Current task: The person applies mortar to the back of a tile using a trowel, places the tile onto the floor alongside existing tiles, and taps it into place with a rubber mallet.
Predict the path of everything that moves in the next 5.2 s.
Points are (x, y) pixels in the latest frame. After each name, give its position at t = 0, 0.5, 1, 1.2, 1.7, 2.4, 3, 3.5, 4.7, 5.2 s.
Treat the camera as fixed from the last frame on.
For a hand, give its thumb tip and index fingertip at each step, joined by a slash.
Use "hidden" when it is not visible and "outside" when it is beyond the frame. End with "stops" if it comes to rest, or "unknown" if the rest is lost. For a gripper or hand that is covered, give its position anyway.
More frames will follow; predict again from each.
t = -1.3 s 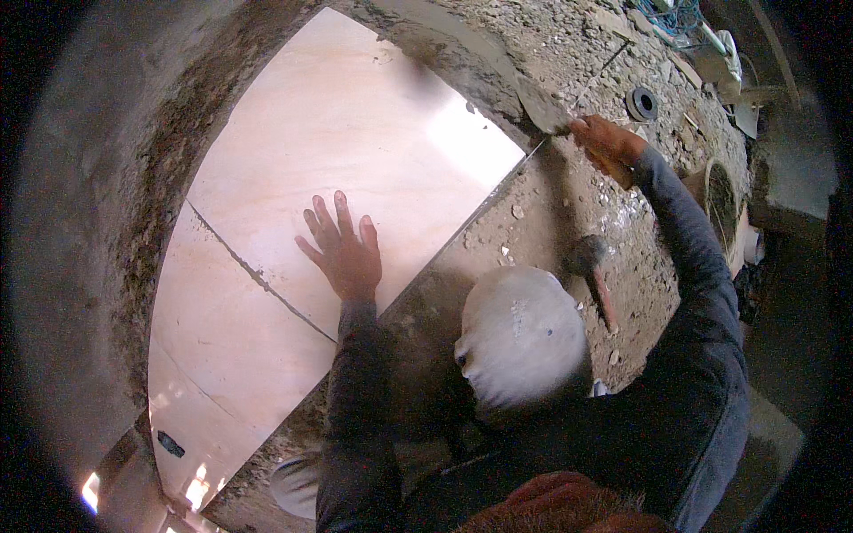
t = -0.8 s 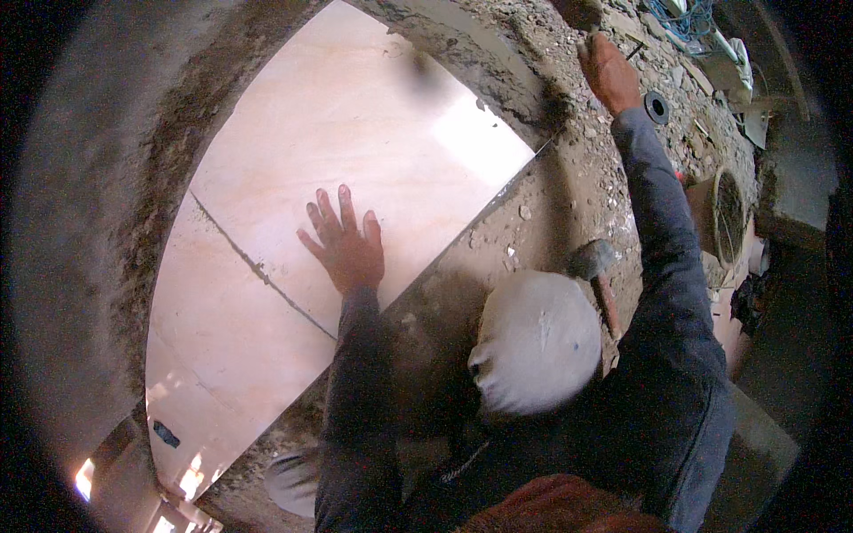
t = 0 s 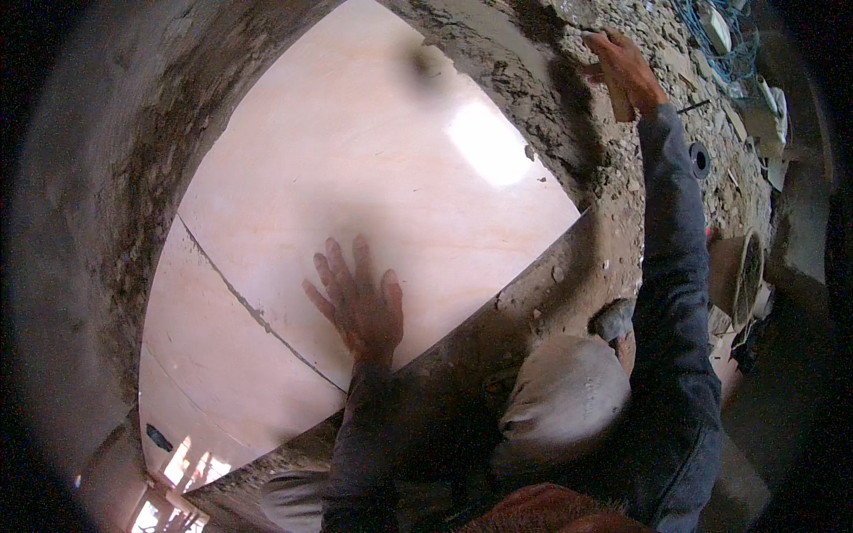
metal trowel with wooden handle: (584, 35) (484, 37) (496, 57) (560, 121) (593, 138) (474, 45) (438, 9) (562, 82) (610, 212) (531, 294)
left hand: (386, 277)/(356, 239) (384, 275)/(356, 243) (381, 258)/(351, 226) (379, 253)/(352, 221) (385, 256)/(359, 225) unknown
right hand: (590, 38)/(582, 34) (485, 50)/(499, 72) (546, 90)/(536, 72) (585, 142)/(591, 138) (601, 163)/(611, 158) (493, 57)/(507, 50) (468, 14)/(481, 24) (569, 96)/(585, 126) (633, 232)/(630, 231) (636, 286)/(640, 270)

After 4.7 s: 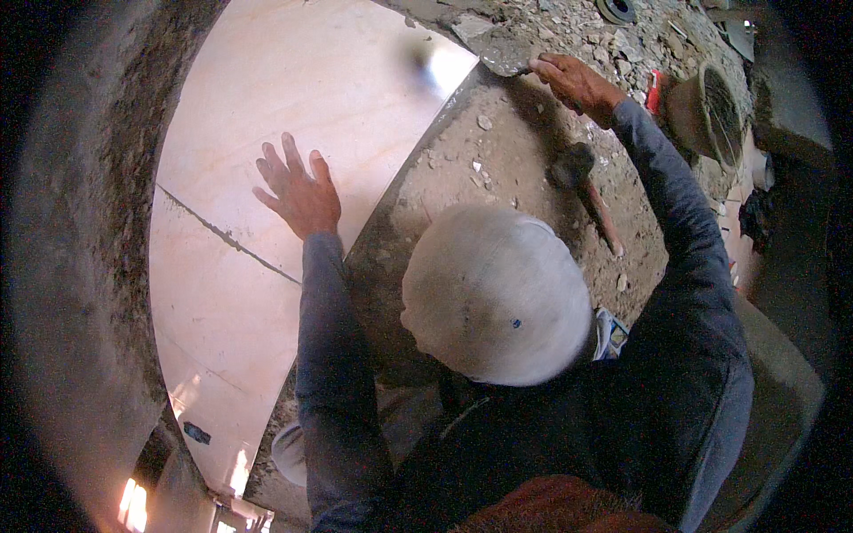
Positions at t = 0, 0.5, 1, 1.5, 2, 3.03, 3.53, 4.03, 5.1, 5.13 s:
metal trowel with wooden handle: (514, 57) (455, 145) (393, 244) (381, 246) (476, 100) (491, 52) (164, 148) (211, 25) (201, 51) (204, 43)
left hand: (317, 153)/(289, 132) (323, 156)/(284, 133) (309, 252)/(258, 224) unknown
right hand: (541, 66)/(547, 72) (578, 125)/(581, 112) (422, 232)/(397, 226) (411, 237)/(381, 233) (522, 110)/(493, 99) (559, 102)/(551, 74) (179, 141)/(179, 125) outside (210, 47)/(207, 33) (212, 36)/(209, 21)

